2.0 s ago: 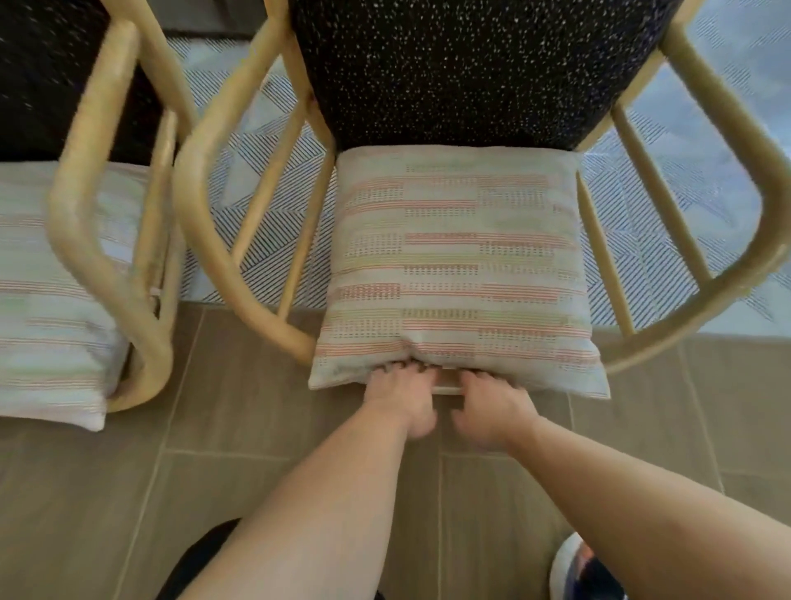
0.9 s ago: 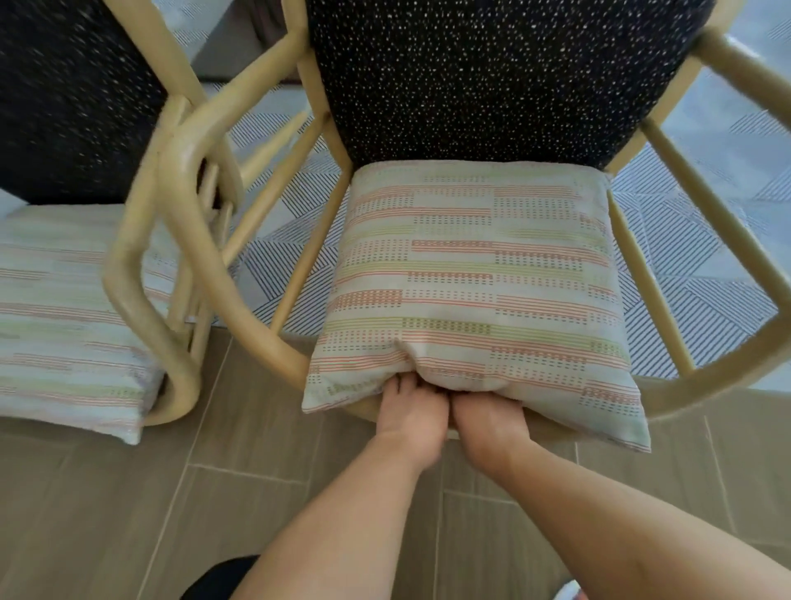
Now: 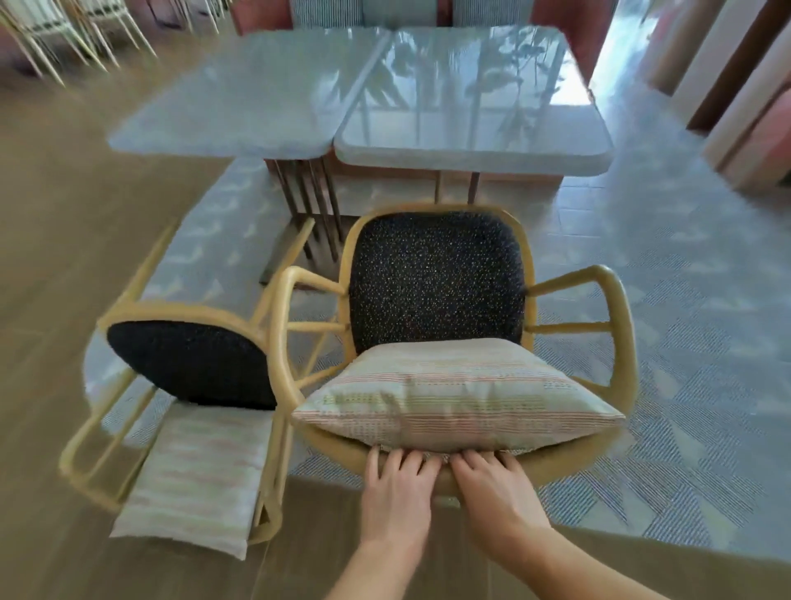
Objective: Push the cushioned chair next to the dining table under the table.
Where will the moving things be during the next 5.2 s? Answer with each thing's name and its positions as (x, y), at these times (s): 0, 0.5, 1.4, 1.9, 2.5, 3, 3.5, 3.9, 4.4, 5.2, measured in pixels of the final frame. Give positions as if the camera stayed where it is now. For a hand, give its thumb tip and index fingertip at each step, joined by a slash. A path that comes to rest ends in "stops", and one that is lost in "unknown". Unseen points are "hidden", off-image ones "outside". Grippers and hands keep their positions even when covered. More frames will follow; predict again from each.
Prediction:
wooden armchair with black seat and striped cushion: (447, 340) (444, 291) (441, 260) (441, 256) (445, 263) stops
left hand: (427, 480)/(440, 453) (438, 356)/(438, 340) (431, 271)/(434, 270) (429, 264)/(432, 263) (423, 272)/(425, 272) (428, 277)/(433, 266) (449, 181)/(448, 177) (463, 189)/(457, 188) (432, 249)/(418, 240) outside
right hand: (463, 477)/(447, 460) (447, 356)/(453, 342) (454, 269)/(453, 271) (455, 261)/(451, 263) (454, 271)/(446, 274) (445, 279)/(442, 271) (452, 186)/(476, 185) (476, 204)/(501, 193) (448, 274)/(472, 255) outside/(69, 489)

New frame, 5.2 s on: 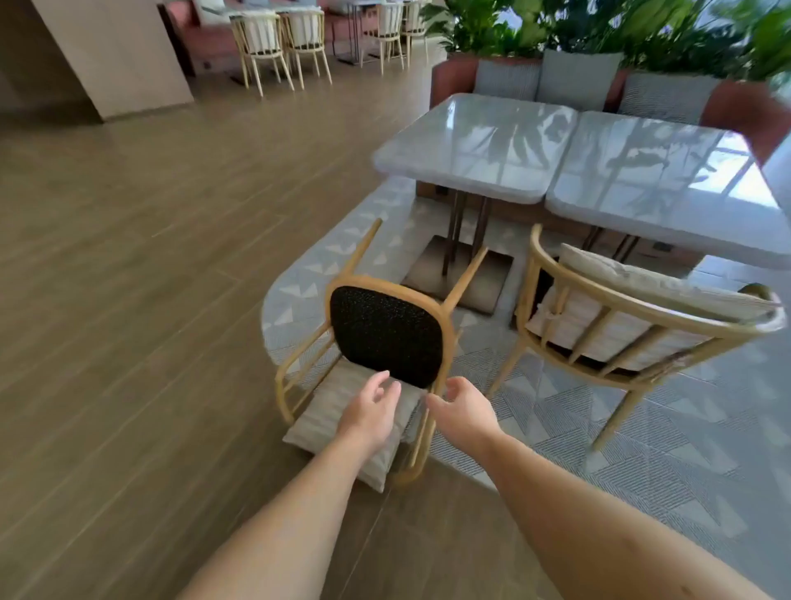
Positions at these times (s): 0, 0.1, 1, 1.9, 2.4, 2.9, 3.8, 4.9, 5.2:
wooden armchair with black seat and striped cushion: (377, 359) (377, 359) (377, 359) (377, 359) (376, 375) (381, 377) (349, 315) (390, 234) (390, 231)
left hand: (394, 378)/(390, 370) (337, 387)/(336, 377) (275, 348)/(282, 344) (311, 476)/(317, 472) (321, 470)/(329, 452) (322, 458)/(327, 454) (284, 397)/(301, 378) (362, 252)/(364, 253) (365, 253)/(366, 252)
right hand: (429, 389)/(448, 374) (373, 397)/(397, 380) (291, 357)/(315, 352) (316, 480)/(317, 484) (334, 478)/(341, 468) (341, 468)/(347, 458) (311, 405)/(315, 397) (375, 256)/(379, 259) (377, 255)/(380, 258)

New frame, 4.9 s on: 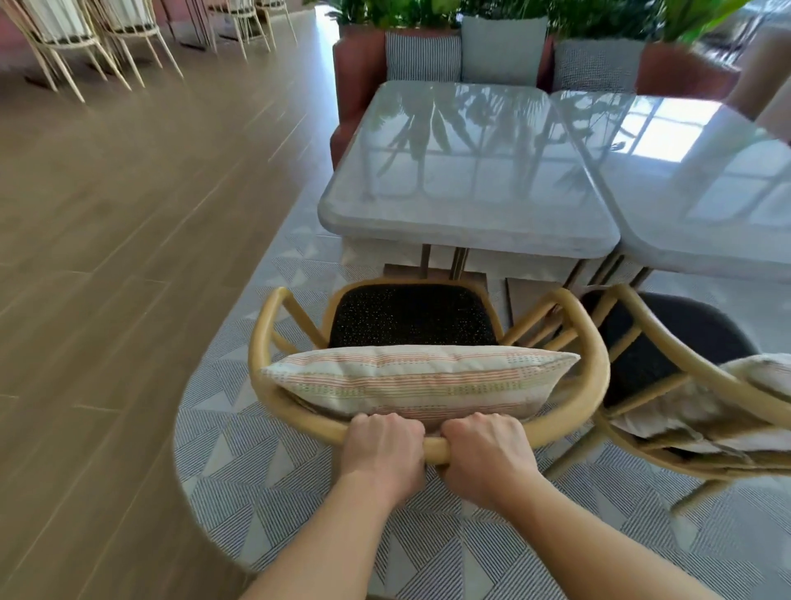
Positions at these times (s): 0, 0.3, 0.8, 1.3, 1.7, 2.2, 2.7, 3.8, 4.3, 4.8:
wooden armchair with black seat and striped cushion: (423, 361) (423, 360) (422, 377) (432, 358) (430, 353) (428, 341) stops
left hand: (411, 448)/(412, 445) (417, 448)/(415, 441) (416, 491)/(406, 474) (406, 452)/(396, 439) (403, 434)/(399, 427) (414, 409)/(404, 404) (415, 403)/(405, 399) (411, 403)/(413, 402) (396, 407)/(415, 400) (397, 412)/(416, 401)
right hand: (445, 456)/(452, 456) (448, 453)/(454, 455) (443, 487)/(443, 491) (437, 449)/(433, 456) (433, 432)/(432, 440) (444, 409)/(443, 412) (446, 404)/(443, 407) (446, 406)/(442, 404) (470, 410)/(457, 400) (472, 402)/(460, 398)

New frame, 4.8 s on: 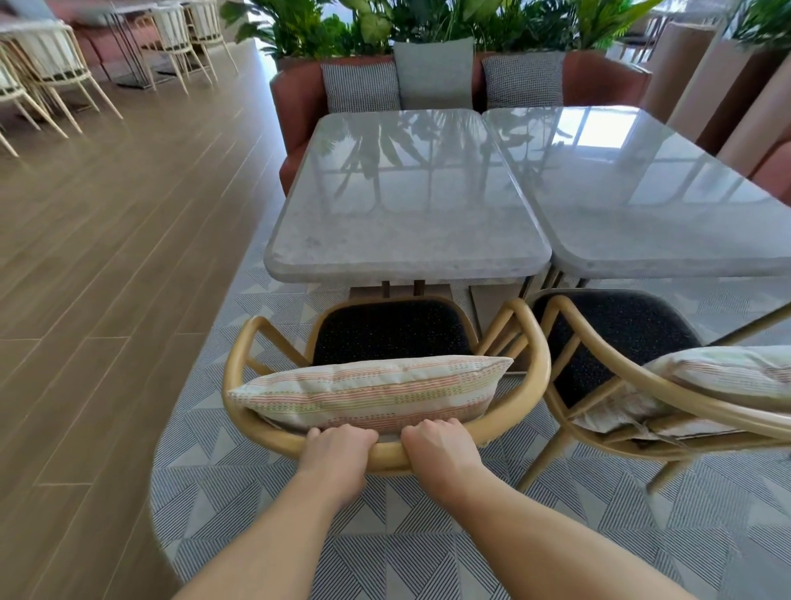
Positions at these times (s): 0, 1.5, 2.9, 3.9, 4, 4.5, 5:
wooden armchair with black seat and striped cushion: (653, 377) (653, 377) (653, 377) (649, 365) (652, 365) (676, 384) (702, 402)
wooden armchair with black seat and striped cushion: (387, 371) (399, 397) (354, 416) stops
left hand: (355, 464)/(372, 451) (350, 504)/(374, 492) (720, 455)/(713, 429) outside outside outside outside
right hand: (424, 444)/(414, 440) (422, 479)/(412, 482) (723, 457)/(710, 448) outside outside outside outside

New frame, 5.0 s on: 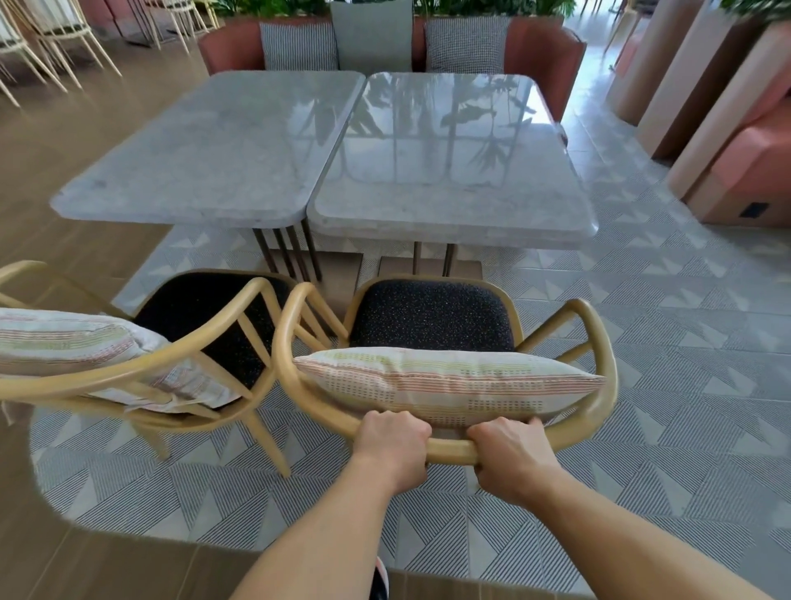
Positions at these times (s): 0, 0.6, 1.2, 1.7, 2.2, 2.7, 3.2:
wooden armchair with black seat and striped cushion: (442, 365) (436, 374) (438, 373) (444, 372) (441, 360) (441, 363) (413, 395)
left hand: (418, 450)/(420, 444) (420, 464)/(421, 457) (422, 463)/(427, 459) (418, 466)/(424, 459) (407, 435)/(415, 429) (420, 437)/(420, 422) (374, 375)/(380, 367)
right hand: (482, 456)/(475, 456) (492, 468)/(481, 463) (495, 464)/(482, 460) (491, 465)/(480, 462) (474, 436)/(466, 437) (467, 436)/(463, 434) (421, 408)/(455, 386)

